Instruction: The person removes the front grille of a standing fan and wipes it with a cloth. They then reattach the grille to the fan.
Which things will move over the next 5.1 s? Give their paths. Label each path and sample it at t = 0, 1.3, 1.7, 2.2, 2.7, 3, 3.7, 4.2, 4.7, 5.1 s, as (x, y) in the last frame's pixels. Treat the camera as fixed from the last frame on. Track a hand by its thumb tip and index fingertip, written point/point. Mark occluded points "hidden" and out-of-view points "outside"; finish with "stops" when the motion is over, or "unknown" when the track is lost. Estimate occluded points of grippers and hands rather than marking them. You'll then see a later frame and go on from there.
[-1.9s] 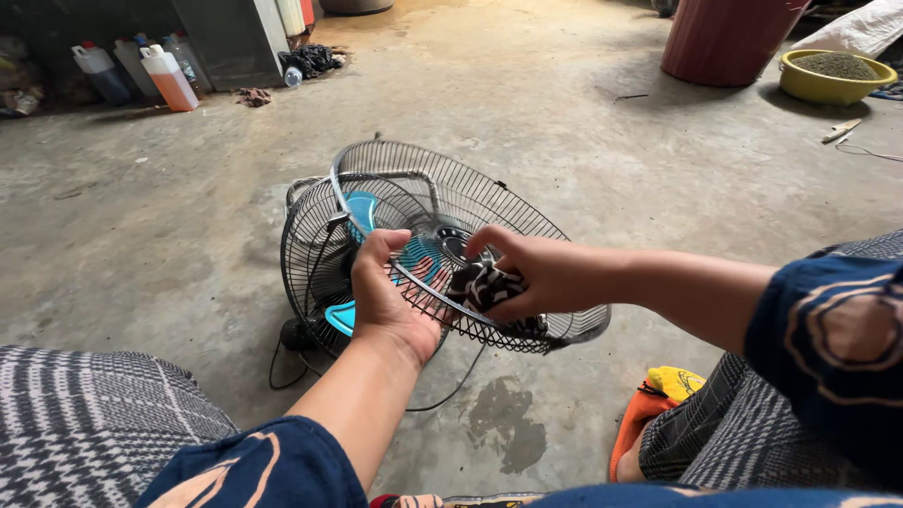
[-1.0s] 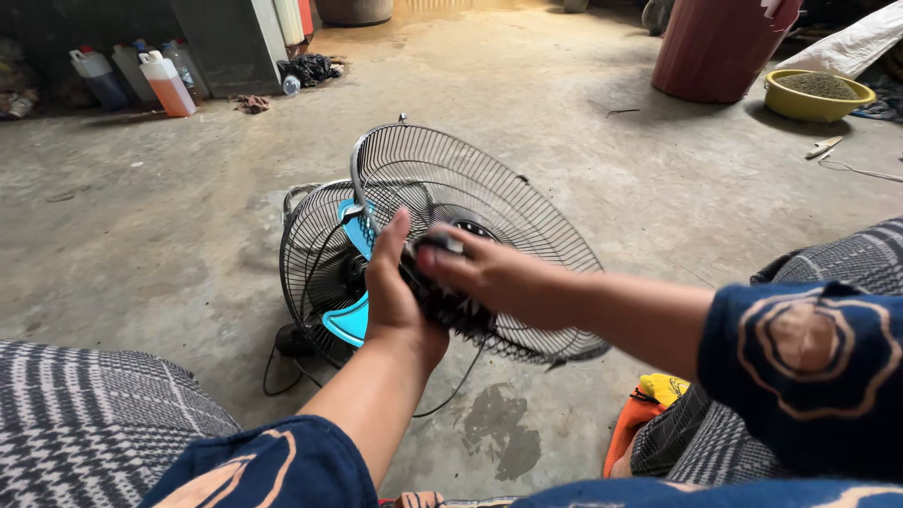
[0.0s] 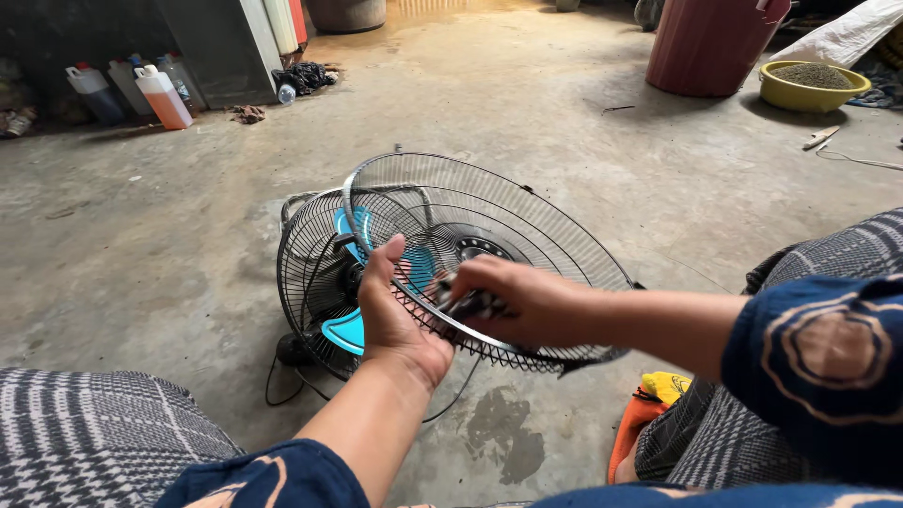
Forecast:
round black wire fan grille: (483, 257) (494, 251) (495, 265) (523, 262) (535, 274) (534, 278) (501, 256) (477, 245) (460, 238) (449, 240)
black and white patterned cloth: (471, 299) (504, 247) (460, 301) (503, 245) (480, 240) (472, 259) (498, 261) (497, 267) (498, 275) (521, 275)
left hand: (390, 239)/(421, 240) (411, 242)/(428, 249) (426, 249)/(450, 253) (445, 259)/(457, 262) (466, 265)/(478, 262) (462, 268)/(479, 263) (432, 251)/(445, 258) (406, 248)/(418, 253) (386, 236)/(389, 247) (382, 242)/(388, 249)
right hand: (471, 330)/(459, 297) (480, 269)/(484, 243) (455, 316)/(453, 287) (473, 248)/(492, 232) (466, 252)/(483, 230) (461, 271)/(468, 243) (473, 268)/(488, 250) (477, 277)/(488, 257) (481, 292)/(487, 269) (498, 284)/(507, 262)

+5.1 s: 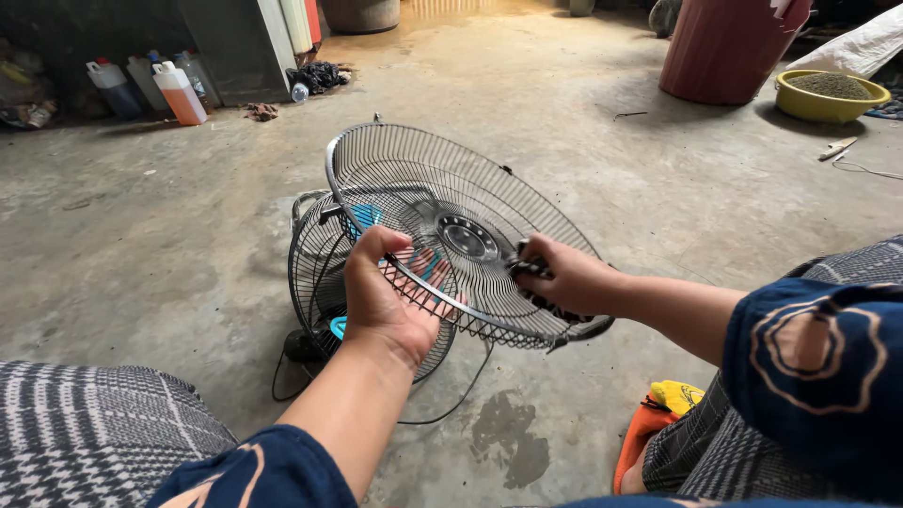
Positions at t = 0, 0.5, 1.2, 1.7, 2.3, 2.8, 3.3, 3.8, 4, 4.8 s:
round black wire fan grille: (467, 237) (482, 242) (467, 273) (494, 262) (502, 258) (510, 264) (493, 256) (472, 246) (472, 248) (482, 259)
black and white patterned cloth: (536, 275) (511, 327) (487, 294) (483, 327) (486, 301) (496, 274) (488, 284) (528, 278) (491, 301) (508, 320)
left hand: (400, 237)/(406, 245) (408, 228)/(411, 235) (444, 214)/(399, 241) (416, 247)/(436, 253) (403, 244)/(439, 247) (415, 250)/(440, 250) (411, 241)/(434, 243) (393, 234)/(405, 235) (399, 233)/(418, 238) (410, 245)/(427, 251)
right hand: (512, 283)/(522, 261) (481, 331)/(479, 326) (490, 340)/(464, 287) (456, 322)/(439, 303) (484, 324)/(478, 298) (488, 299)/(482, 272) (480, 307)/(480, 281) (521, 295)/(511, 268) (492, 321)/(492, 295) (481, 337)/(483, 314)

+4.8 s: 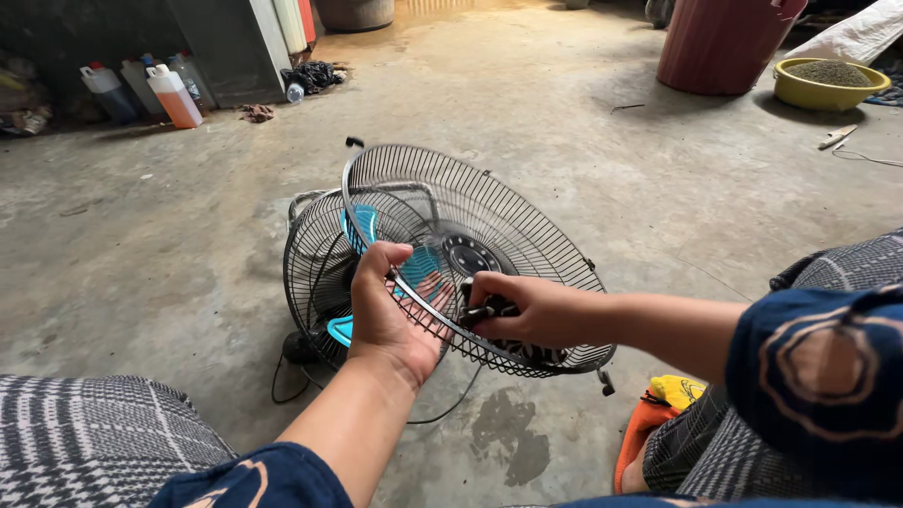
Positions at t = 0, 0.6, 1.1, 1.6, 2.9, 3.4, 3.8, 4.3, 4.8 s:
round black wire fan grille: (473, 258) (450, 236) (465, 239) (448, 242) (521, 266) (496, 256) (484, 241) (470, 244) (469, 253)
black and white patterned cloth: (501, 319) (527, 328) (525, 329) (521, 332) (511, 266) (507, 277) (507, 260) (507, 271) (513, 337)
left hand: (398, 246)/(416, 252) (375, 231)/(389, 233) (373, 227)/(387, 229) (342, 212)/(373, 220) (434, 260)/(459, 265) (421, 248)/(444, 249) (402, 241)/(426, 242) (397, 238)/(421, 237) (385, 237)/(404, 240)
right hand: (473, 337)/(476, 314) (509, 349)/(505, 340) (528, 344)/(502, 343) (550, 385)/(487, 338) (493, 271)/(495, 254) (487, 275)/(492, 255) (491, 272)/(492, 251) (493, 279)/(490, 253) (461, 309)/(450, 320)

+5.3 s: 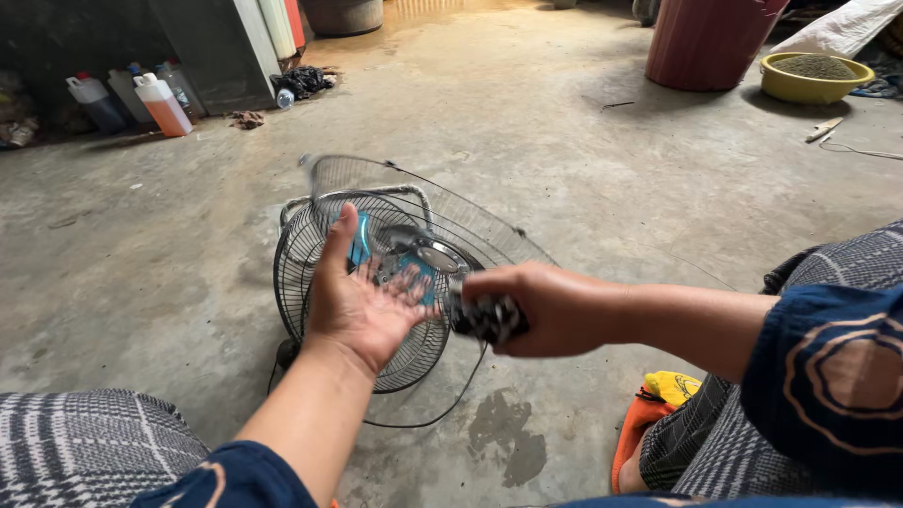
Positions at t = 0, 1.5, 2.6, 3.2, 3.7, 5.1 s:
round black wire fan grille: (440, 254) (501, 276) (482, 249) (470, 255) (464, 247) (488, 272)
black and white patterned cloth: (487, 315) (487, 344) (511, 254) (505, 272) (479, 328) (491, 280)
left hand: (346, 213)/(387, 252) (406, 244)/(439, 255) (374, 240)/(422, 251) (368, 239)/(412, 250) (354, 229)/(386, 232) (394, 258)/(434, 253)
right hand: (499, 354)/(472, 315) (450, 350)/(440, 330) (502, 273)/(487, 244) (499, 301)/(483, 275) (469, 376)/(453, 340) (493, 284)/(487, 262)

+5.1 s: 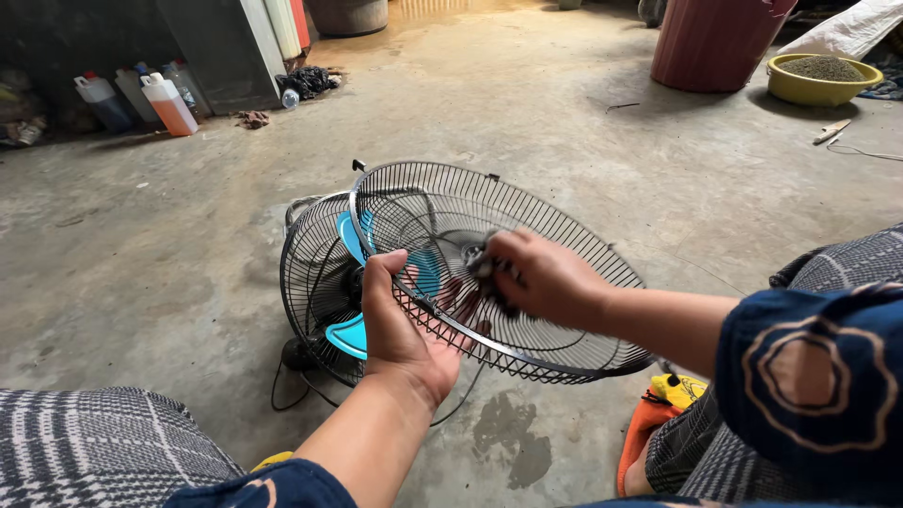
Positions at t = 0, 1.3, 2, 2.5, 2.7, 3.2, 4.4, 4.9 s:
round black wire fan grille: (491, 268) (476, 257) (464, 260) (475, 250) (461, 248) (463, 249) (474, 267) (465, 252)
black and white patterned cloth: (494, 277) (506, 336) (509, 344) (484, 284) (483, 300) (495, 298) (475, 330) (567, 273)
left hand: (397, 254)/(437, 249) (375, 229)/(395, 238) (361, 227)/(390, 236) (357, 229)/(406, 223) (341, 232)/(377, 230) (353, 222)/(390, 227) (410, 248)/(441, 256) (370, 243)/(405, 251)
right hand: (495, 280)/(489, 258) (493, 357)/(467, 347) (501, 366)/(468, 352) (470, 315)/(460, 262) (467, 327)/(458, 303) (478, 316)/(472, 284) (459, 301)/(438, 289) (558, 277)/(549, 259)

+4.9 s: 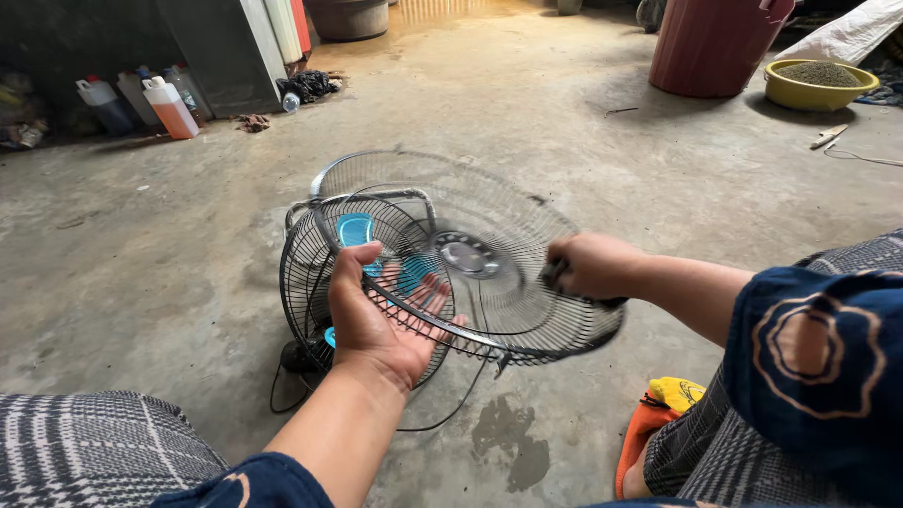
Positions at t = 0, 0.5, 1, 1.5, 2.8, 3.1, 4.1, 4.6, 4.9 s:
round black wire fan grille: (466, 257) (464, 248) (518, 245) (556, 265) (491, 237) (476, 245) (452, 236) (480, 241) (493, 246)
black and white patterned cloth: (567, 278) (479, 304) (599, 229) (486, 152) (513, 244) (513, 253) (462, 272) (496, 240) (502, 249)
left hand: (371, 248)/(406, 255) (370, 240)/(396, 243) (403, 249)/(442, 243) (449, 261)/(481, 255) (416, 241)/(429, 247) (409, 244)/(431, 245) (399, 229)/(426, 228) (413, 239)/(429, 242) (429, 242)/(441, 247)
right hand: (558, 281)/(550, 264) (480, 328)/(478, 301) (579, 221)/(587, 207) (474, 126)/(482, 111) (487, 232)/(482, 213) (499, 214)/(483, 220) (444, 299)/(454, 269) (478, 251)/(496, 223) (475, 229)/(499, 211)

